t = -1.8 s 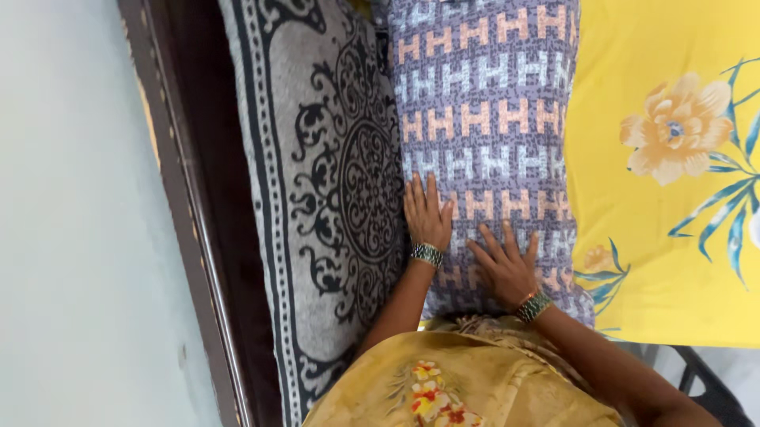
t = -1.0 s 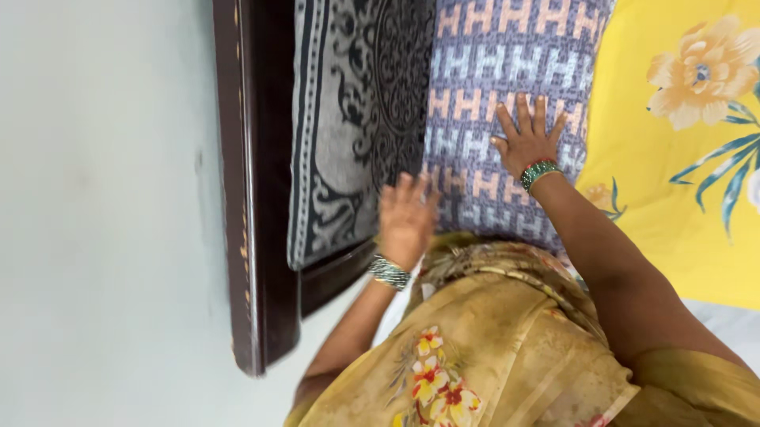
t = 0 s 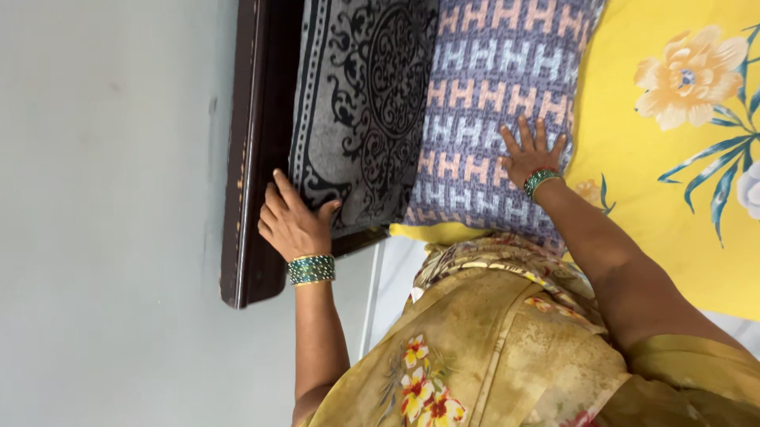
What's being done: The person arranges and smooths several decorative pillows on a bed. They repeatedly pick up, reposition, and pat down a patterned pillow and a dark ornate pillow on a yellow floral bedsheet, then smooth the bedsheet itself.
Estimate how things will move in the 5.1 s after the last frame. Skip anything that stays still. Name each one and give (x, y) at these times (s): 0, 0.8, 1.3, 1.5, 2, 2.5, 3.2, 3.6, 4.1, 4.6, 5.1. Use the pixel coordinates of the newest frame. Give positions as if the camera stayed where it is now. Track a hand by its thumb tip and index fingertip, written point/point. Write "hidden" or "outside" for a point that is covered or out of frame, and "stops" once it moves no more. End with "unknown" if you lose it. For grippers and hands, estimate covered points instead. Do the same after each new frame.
gray and black ornate pillow: (368, 77) (368, 76) (377, 61) (373, 64) (356, 47) (359, 33) (375, 60) stops
left hand: (337, 204)/(272, 171) outside outside outside (450, 7)/outside outside (479, 147)/(473, 116) (451, 223)/(473, 204) (447, 220)/(476, 208) (488, 173)/(483, 139) (491, 176)/(484, 145)
right hand: (502, 159)/(505, 129) (502, 159)/(504, 130) (501, 159)/(504, 130) (500, 158)/(503, 128) (499, 160)/(503, 132) (498, 156)/(503, 130) (496, 158)/(501, 136) (452, 125)/(448, 105) (488, 15)/outside (472, 64)/(480, 41) (503, 20)/outside

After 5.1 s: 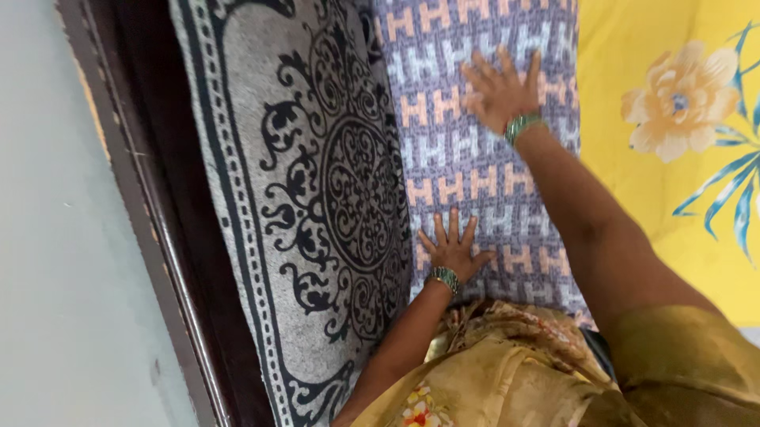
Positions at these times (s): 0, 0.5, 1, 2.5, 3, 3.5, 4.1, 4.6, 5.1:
left hand: (494, 257)/(474, 219) (493, 263)/(474, 221) (463, 326)/(448, 289) (419, 308)/(442, 286) (456, 298)/(456, 275) (446, 333)/(453, 298) (526, 349)/(518, 324) (496, 344)/(495, 309) (520, 297)/(516, 265)
right hand: (462, 97)/(463, 62) (477, 167)/(484, 135) (525, 296)/(523, 267) (531, 309)/(535, 276) (503, 300)/(495, 275) (537, 325)/(528, 309) (613, 331)/(599, 312) (622, 319)/(613, 297) (565, 308)/(537, 282)

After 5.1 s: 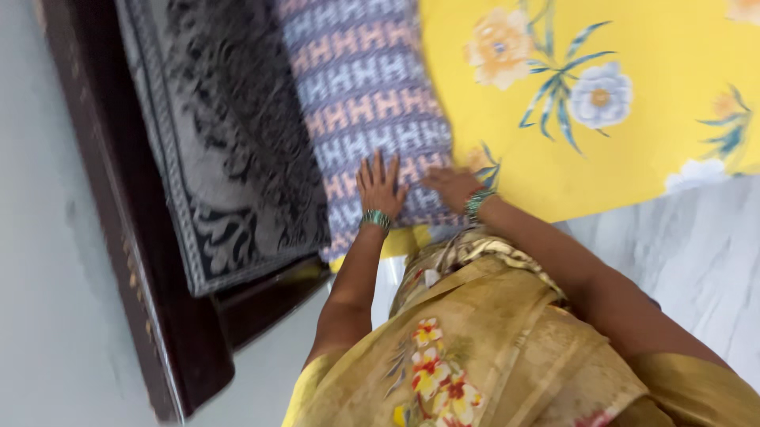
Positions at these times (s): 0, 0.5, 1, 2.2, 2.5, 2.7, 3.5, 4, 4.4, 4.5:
left hand: (409, 189)/(398, 158) (437, 226)/(454, 208) (456, 251)/(465, 218) (507, 215)/(497, 209) (558, 226)/(545, 218) (605, 218)/(588, 210) (669, 174)/(653, 165) outside outside outside
right hand: (448, 196)/(424, 181) (479, 212)/(462, 189) (535, 206)/(526, 184) (618, 193)/(610, 167) (671, 177)/(660, 149) outside outside outside outside outside

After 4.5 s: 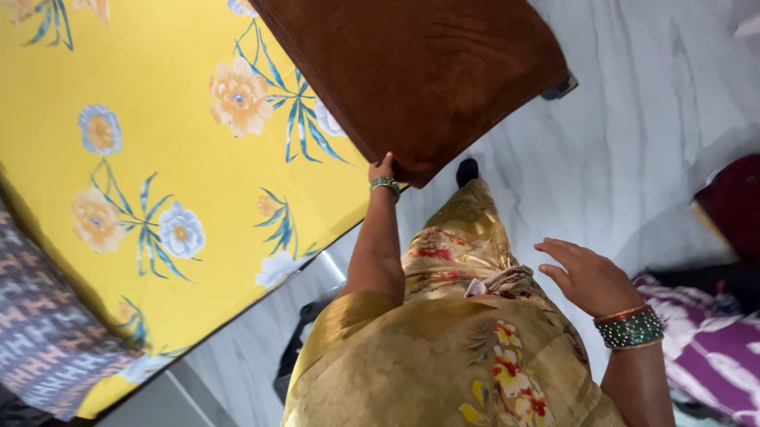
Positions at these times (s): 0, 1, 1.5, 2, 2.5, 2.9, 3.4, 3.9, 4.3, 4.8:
left hand: (391, 148)/(378, 157) (466, 85)/(443, 75) outside outside outside outside outside outside outside outside
right hand: (543, 268)/(540, 245) outside outside outside outside outside outside outside outside outside

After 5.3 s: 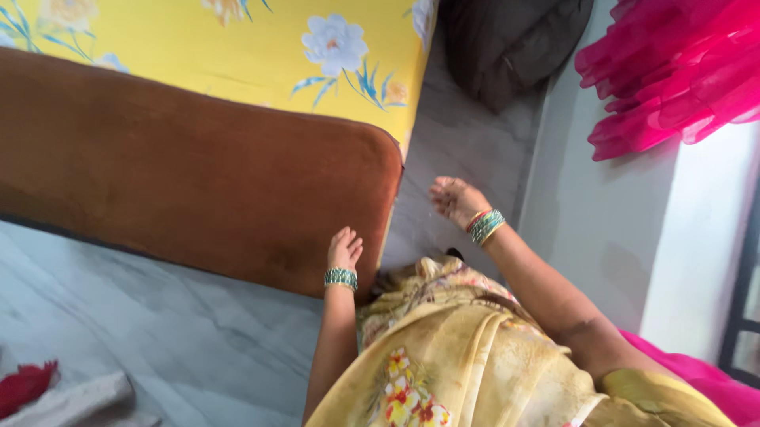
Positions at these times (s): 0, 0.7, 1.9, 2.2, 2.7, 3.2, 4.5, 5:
left hand: (345, 231)/(346, 227) (366, 151)/(367, 151) outside outside outside outside outside outside
right hand: (444, 182)/(438, 180) (490, 79)/(483, 80) outside outside outside outside outside outside

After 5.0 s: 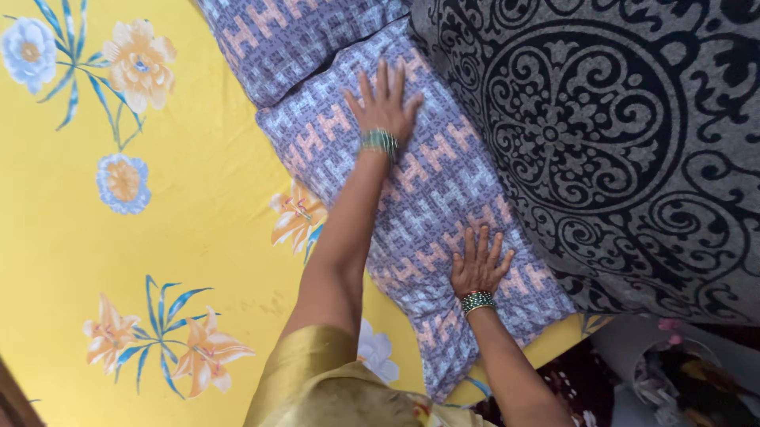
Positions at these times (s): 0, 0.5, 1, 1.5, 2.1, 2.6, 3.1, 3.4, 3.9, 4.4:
gray and black ornate pillow: (568, 128) (568, 128) (568, 128) (568, 128) (568, 128) (568, 128) (568, 128) (568, 128) (568, 128) (549, 150)
left hand: (420, 94)/(401, 63) (412, 193)/(389, 164) (337, 106)/(311, 92) (480, 215)/(479, 176) (421, 84)/(400, 57) (433, 230)/(392, 186) (437, 245)/(393, 188) (432, 248)/(393, 189) (425, 246)/(389, 188) (433, 241)/(394, 186)
right hand: (457, 254)/(470, 230) (458, 252)/(471, 229) (456, 251)/(470, 228) (458, 251)/(470, 227) (459, 252)/(469, 230) (455, 250)/(467, 228) (456, 248)/(471, 226) (431, 187)/(450, 157) (517, 268)/(543, 258) (651, 293)/(723, 285)

